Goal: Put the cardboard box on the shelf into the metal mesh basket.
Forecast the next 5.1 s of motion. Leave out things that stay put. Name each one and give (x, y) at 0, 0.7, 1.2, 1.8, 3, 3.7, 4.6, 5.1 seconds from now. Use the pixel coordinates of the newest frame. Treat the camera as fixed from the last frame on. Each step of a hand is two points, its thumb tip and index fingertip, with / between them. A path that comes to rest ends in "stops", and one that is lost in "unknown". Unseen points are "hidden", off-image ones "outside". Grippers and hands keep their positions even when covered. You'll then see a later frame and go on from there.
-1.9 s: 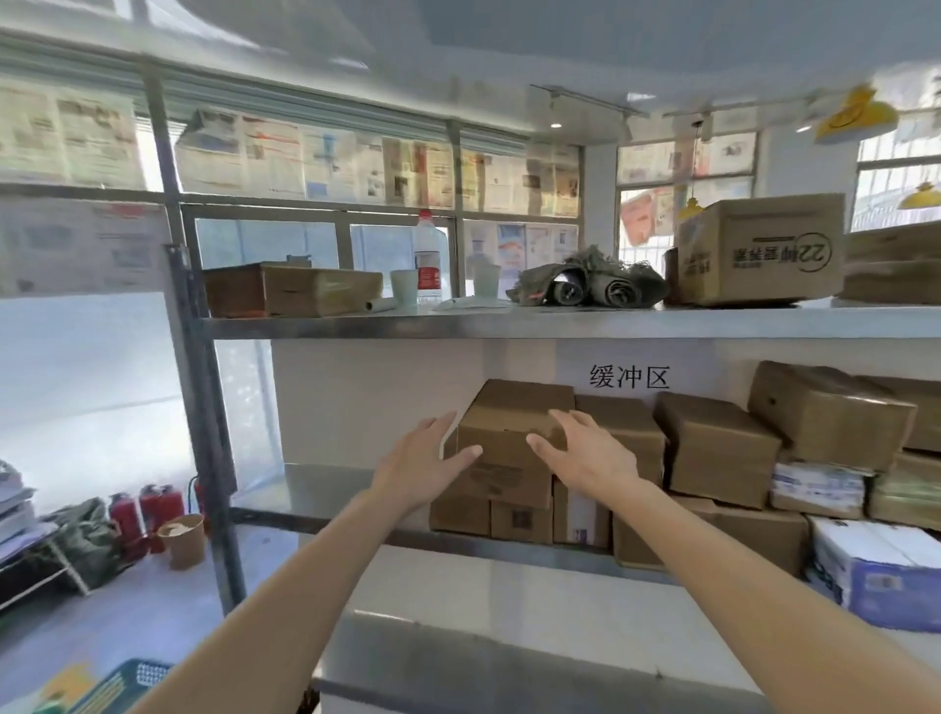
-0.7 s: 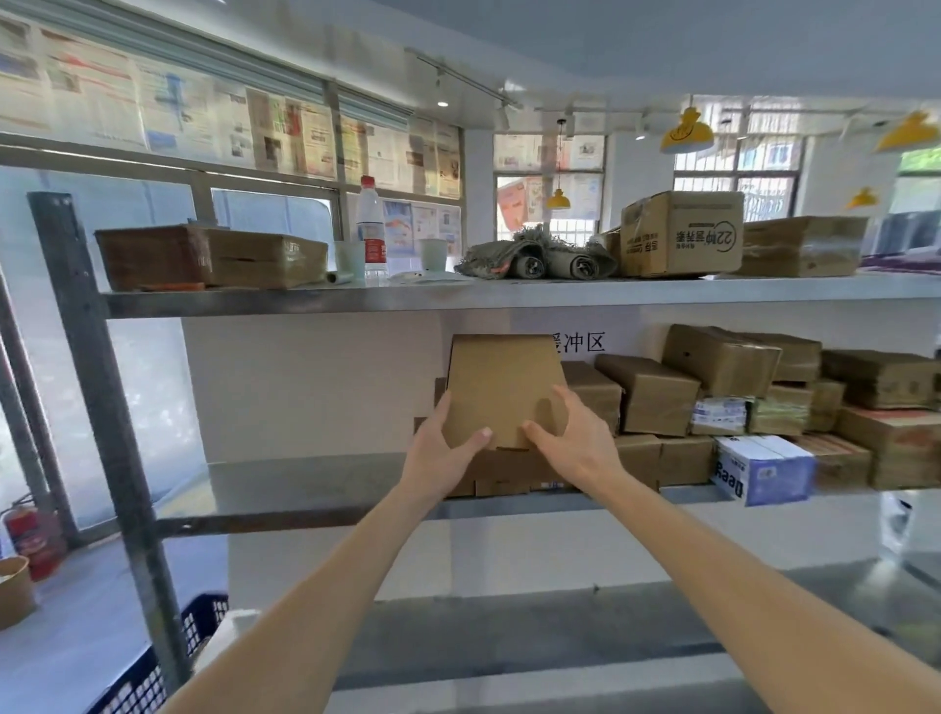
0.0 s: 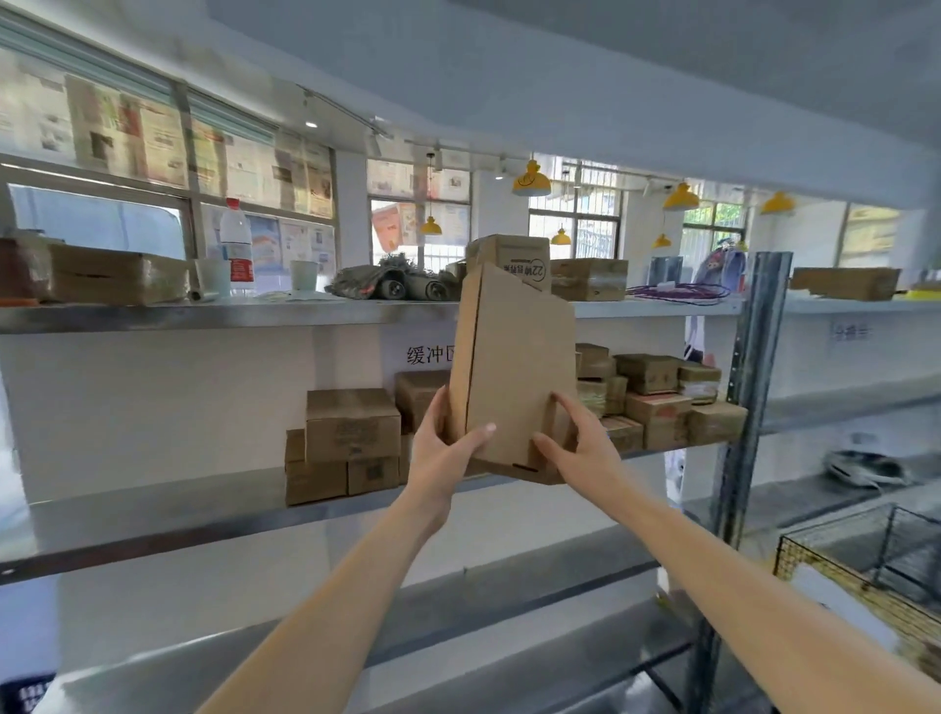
flat cardboard box with blue note: (512, 371) (717, 341) (791, 398) (805, 434) (916, 533) (906, 598) (907, 604) (900, 606)
left hand: (497, 428)/(451, 387) (693, 380)/(698, 375) (845, 436)/(743, 409) (782, 446)/(743, 413) (888, 519)/(879, 499) (880, 583)/(875, 567) (901, 628)/(898, 598) (895, 579)/(887, 551)
right hand: (536, 434)/(555, 390) (750, 376)/(738, 360) (878, 420)/(868, 391) (864, 456)/(871, 434) outside outside stops

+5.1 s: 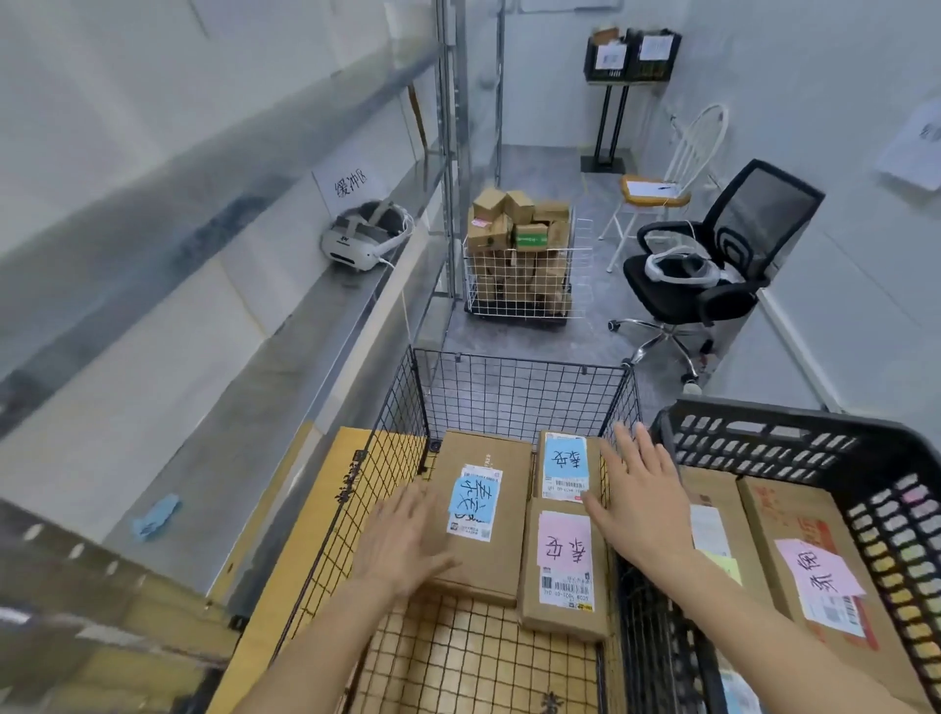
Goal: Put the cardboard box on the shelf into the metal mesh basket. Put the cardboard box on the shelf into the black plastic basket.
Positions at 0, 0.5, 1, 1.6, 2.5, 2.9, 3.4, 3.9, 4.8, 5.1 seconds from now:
left hand: (462, 552)/(435, 476) (159, 672)/outside unknown
right hand: (585, 499)/(608, 446) (379, 509)/(364, 384) unknown

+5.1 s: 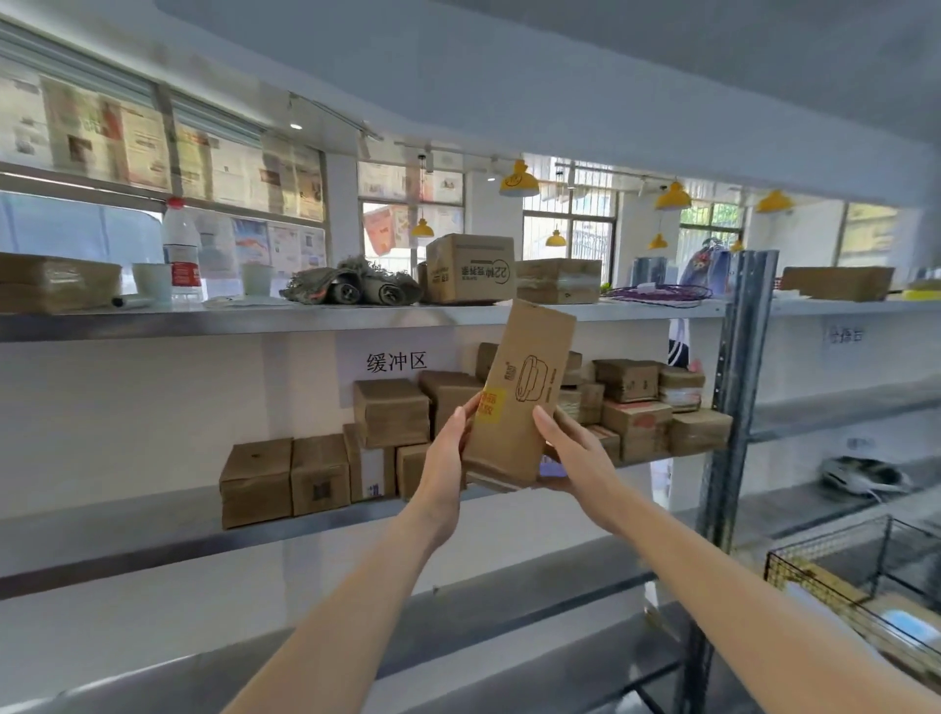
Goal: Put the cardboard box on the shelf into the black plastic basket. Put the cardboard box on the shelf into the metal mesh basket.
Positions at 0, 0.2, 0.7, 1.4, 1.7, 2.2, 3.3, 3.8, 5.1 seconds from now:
cardboard box with yellow tape and pink note: (519, 393) (545, 388) (579, 421) (834, 491) outside outside outside outside hidden
left hand: (468, 408)/(489, 398) (521, 414)/(481, 394) (555, 433)/(519, 416) (791, 480)/(758, 450) outside outside outside outside (707, 407)/(667, 376)
right hand: (533, 408)/(536, 397) (580, 411)/(573, 396) (635, 414)/(641, 404) (925, 503)/(940, 486) outside outside outside outside (745, 412)/(731, 377)

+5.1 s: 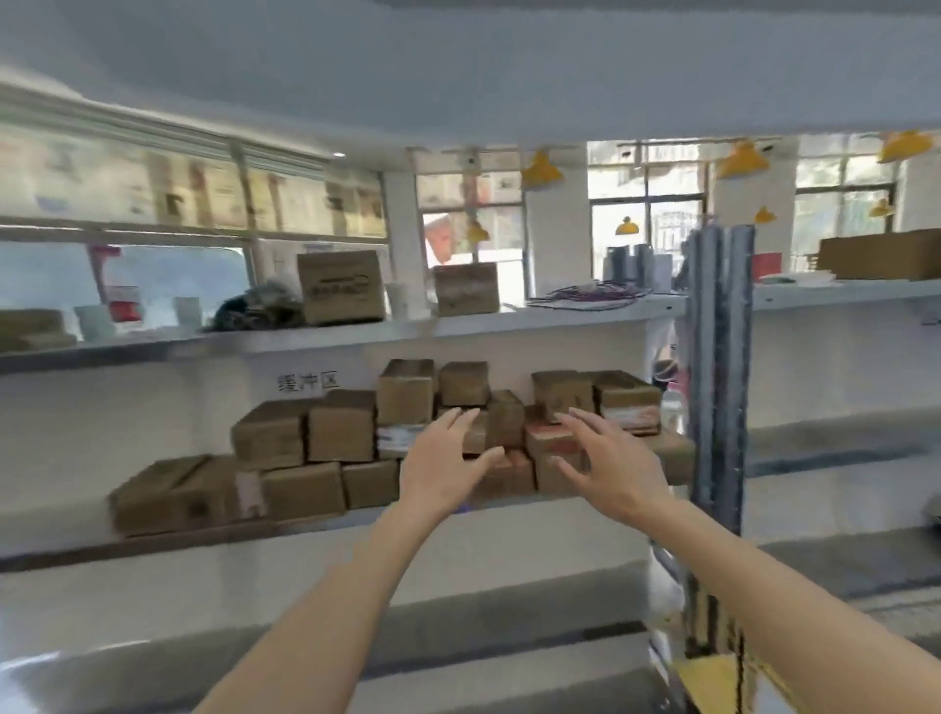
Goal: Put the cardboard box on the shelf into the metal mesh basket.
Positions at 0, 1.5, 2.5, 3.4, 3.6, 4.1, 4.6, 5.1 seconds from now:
small cardboard box with green note: (150, 496) (137, 474) outside outside outside (286, 466) (637, 528) (838, 571)
left hand: (501, 448)/(474, 407) (141, 480)/(129, 471) outside outside/(7, 453) (52, 455)/(74, 434) (317, 479)/(327, 439) (612, 536)/(618, 492) (732, 534)/(744, 525)
right hand: (551, 456)/(557, 408) (161, 479)/(184, 463) (29, 468)/(52, 441) (58, 462)/(70, 425) (79, 440)/(113, 420) (344, 470)/(379, 444) (669, 542)/(718, 530) (858, 570)/(896, 575)

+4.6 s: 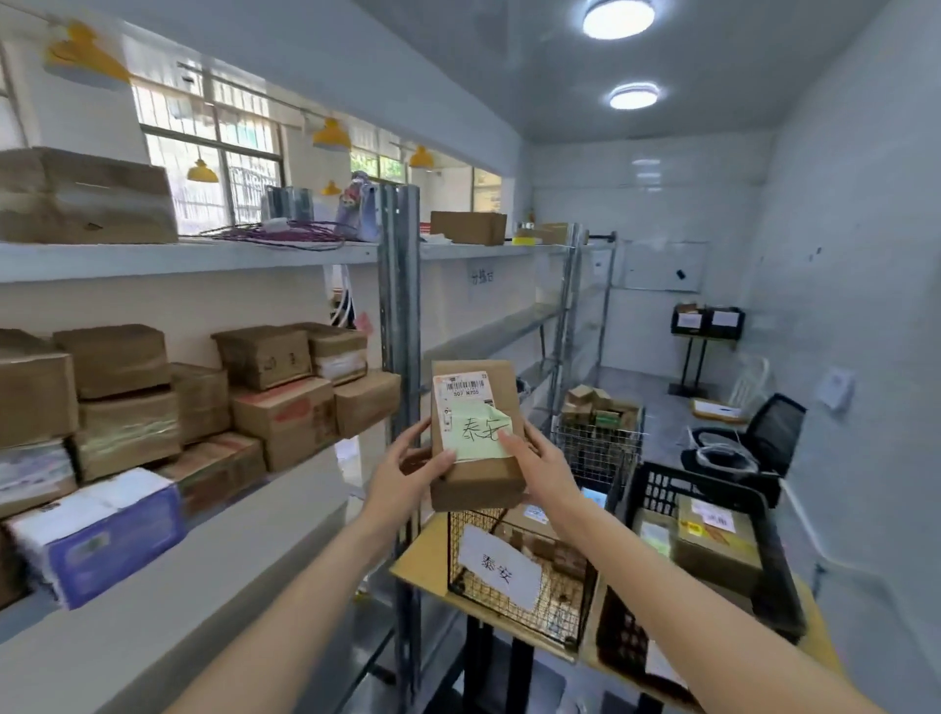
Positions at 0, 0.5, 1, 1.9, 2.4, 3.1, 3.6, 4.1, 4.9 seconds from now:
small cardboard box with green note: (476, 433) (522, 423) (537, 439) (541, 477) (541, 474) (547, 473) (548, 474) (547, 471) (540, 440)
left hand: (454, 451)/(429, 416) (467, 427)/(464, 420) (499, 433)/(494, 423) (520, 449)/(520, 430) (519, 451)/(519, 430) (538, 472)/(542, 448) (530, 478)/(535, 462) (530, 476)/(536, 457) (527, 429)/(526, 412)
right hand: (496, 434)/(509, 414) (540, 416)/(548, 412) (550, 431)/(558, 432) (548, 469)/(559, 475) (522, 472)/(550, 467) (547, 490)/(564, 472) (561, 485)/(566, 473) (564, 486)/(572, 471) (559, 444)/(570, 431)

